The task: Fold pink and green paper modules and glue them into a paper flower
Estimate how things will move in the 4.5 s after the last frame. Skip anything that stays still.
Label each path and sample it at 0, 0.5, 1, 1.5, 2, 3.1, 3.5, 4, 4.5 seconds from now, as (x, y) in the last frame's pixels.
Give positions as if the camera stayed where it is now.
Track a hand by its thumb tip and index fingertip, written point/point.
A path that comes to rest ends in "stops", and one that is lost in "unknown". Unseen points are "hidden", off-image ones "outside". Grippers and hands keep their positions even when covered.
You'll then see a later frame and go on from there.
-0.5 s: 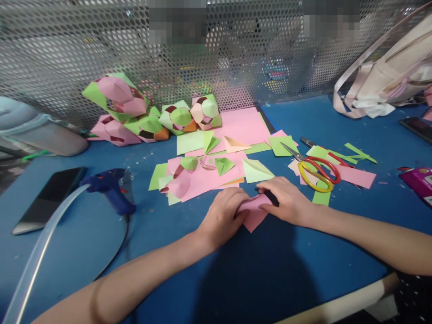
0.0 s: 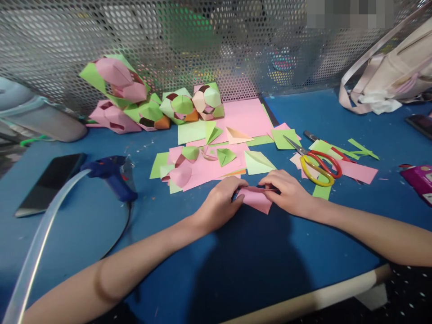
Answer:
left hand: (241, 194)/(248, 188) (244, 191)/(250, 191) (240, 190)/(244, 192) (239, 189)/(243, 193) (238, 188)/(244, 194) (237, 185)/(244, 187) (265, 231)/(261, 210) stops
right hand: (267, 189)/(261, 189) (266, 189)/(261, 188) (270, 202)/(261, 203) (270, 205)/(262, 208) (271, 207)/(262, 209) (272, 209)/(260, 207) (271, 212)/(263, 208) (272, 212)/(263, 207) (270, 211)/(261, 204)

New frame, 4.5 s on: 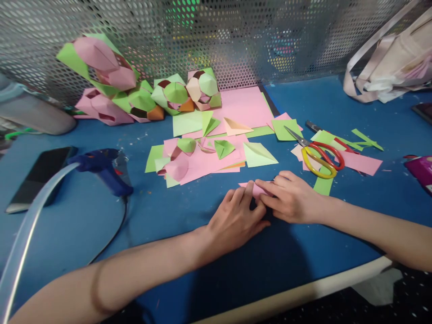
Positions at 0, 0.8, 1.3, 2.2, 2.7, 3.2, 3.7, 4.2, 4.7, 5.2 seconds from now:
small pink paper square: (257, 190) (263, 190) (264, 192) (261, 191) (258, 185) (262, 186) (263, 194) stops
left hand: (265, 221)/(260, 201) (261, 212)/(248, 198) (263, 206)/(258, 183) (253, 195)/(249, 183) (252, 192)/(248, 194) (245, 184)/(247, 175) (243, 188)/(254, 185) (241, 190)/(256, 191) (241, 191)/(239, 195) (239, 189)/(237, 196)
right hand: (270, 204)/(261, 196) (291, 188)/(293, 192) (277, 183)/(260, 176) (277, 184)/(273, 183) (267, 193)/(271, 157) (277, 185)/(264, 162) (274, 185)/(263, 182) (270, 188)/(262, 189) (282, 186)/(282, 191) (287, 186)/(289, 190)

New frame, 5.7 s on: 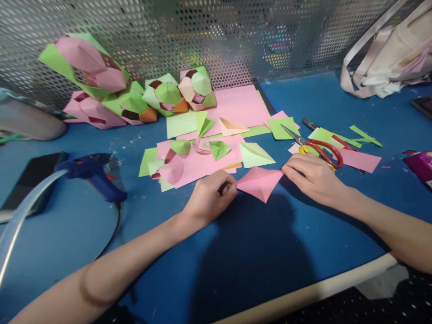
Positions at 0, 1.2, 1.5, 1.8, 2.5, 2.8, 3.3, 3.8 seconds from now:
small pink paper square: (261, 183) (250, 190) (252, 192) (254, 192) (252, 198) (253, 185) (251, 194) (253, 197)
left hand: (231, 186)/(234, 190) (238, 185)/(233, 192) (243, 185)/(241, 190) (249, 188)/(250, 180) (248, 191)/(249, 176) (245, 181)/(245, 172) (244, 180)/(249, 175) (245, 183)/(251, 180)
right hand: (285, 170)/(284, 176) (271, 159)/(264, 144) (263, 181)/(256, 172) (262, 183)/(259, 178) (261, 182)/(258, 179) (262, 181)/(265, 179) (261, 185)/(262, 183) (260, 183)/(263, 179)

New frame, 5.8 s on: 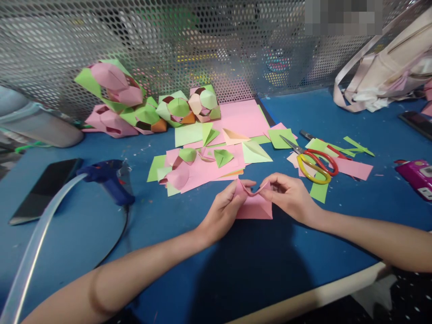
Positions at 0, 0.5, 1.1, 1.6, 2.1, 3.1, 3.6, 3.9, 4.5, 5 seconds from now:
small pink paper square: (254, 203) (258, 206) (257, 210) (256, 209) (257, 212) (253, 218) (255, 200) stops
left hand: (246, 192)/(254, 191) (254, 198)/(260, 204) (256, 198)/(257, 206) (254, 198)/(257, 201) (254, 199)/(257, 202) (253, 197)/(254, 205) (253, 189)/(257, 192) (253, 189)/(256, 191) (250, 196)/(258, 194) (256, 195)/(258, 193)
right hand: (262, 191)/(263, 189) (261, 192)/(265, 195) (260, 201)/(260, 202) (263, 197)/(263, 204) (261, 198)/(260, 204) (257, 203)/(258, 205) (261, 189)/(262, 195) (263, 194)/(255, 192) (268, 200)/(257, 201) (267, 203)/(256, 201)

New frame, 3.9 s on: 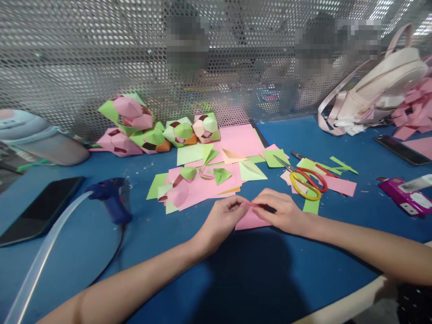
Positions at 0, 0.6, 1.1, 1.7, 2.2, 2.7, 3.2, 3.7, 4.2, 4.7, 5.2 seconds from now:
left hand: (250, 205)/(253, 207) (246, 212)/(254, 210) (252, 211)/(254, 209) (254, 213)/(254, 210) (247, 215)/(255, 210) (250, 214)/(255, 212) (251, 216)/(255, 215) (250, 213)/(249, 213) (248, 212)/(248, 211) (252, 211)/(251, 211) (251, 209)/(248, 210)
right hand: (258, 209)/(251, 208) (264, 216)/(253, 216) (263, 219)/(252, 217) (258, 218)/(260, 223) (259, 218)/(258, 220) (259, 219)/(256, 220) (260, 221)/(261, 223) (262, 221)/(249, 216) (253, 210)/(251, 211) (255, 213)/(251, 211) (258, 208)/(255, 209)

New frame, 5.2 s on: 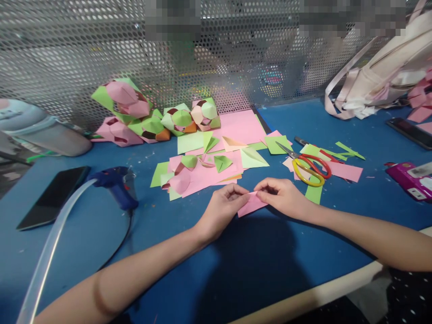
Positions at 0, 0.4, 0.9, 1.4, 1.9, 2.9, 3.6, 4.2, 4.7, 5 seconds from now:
right hand: (259, 194)/(256, 195) (259, 194)/(255, 195) (256, 199)/(255, 197) (256, 200)/(254, 202) (255, 200)/(254, 201) (261, 193)/(260, 196) (258, 197)/(254, 197) (259, 197)/(255, 198) (274, 178)/(269, 162) (256, 195)/(255, 202)

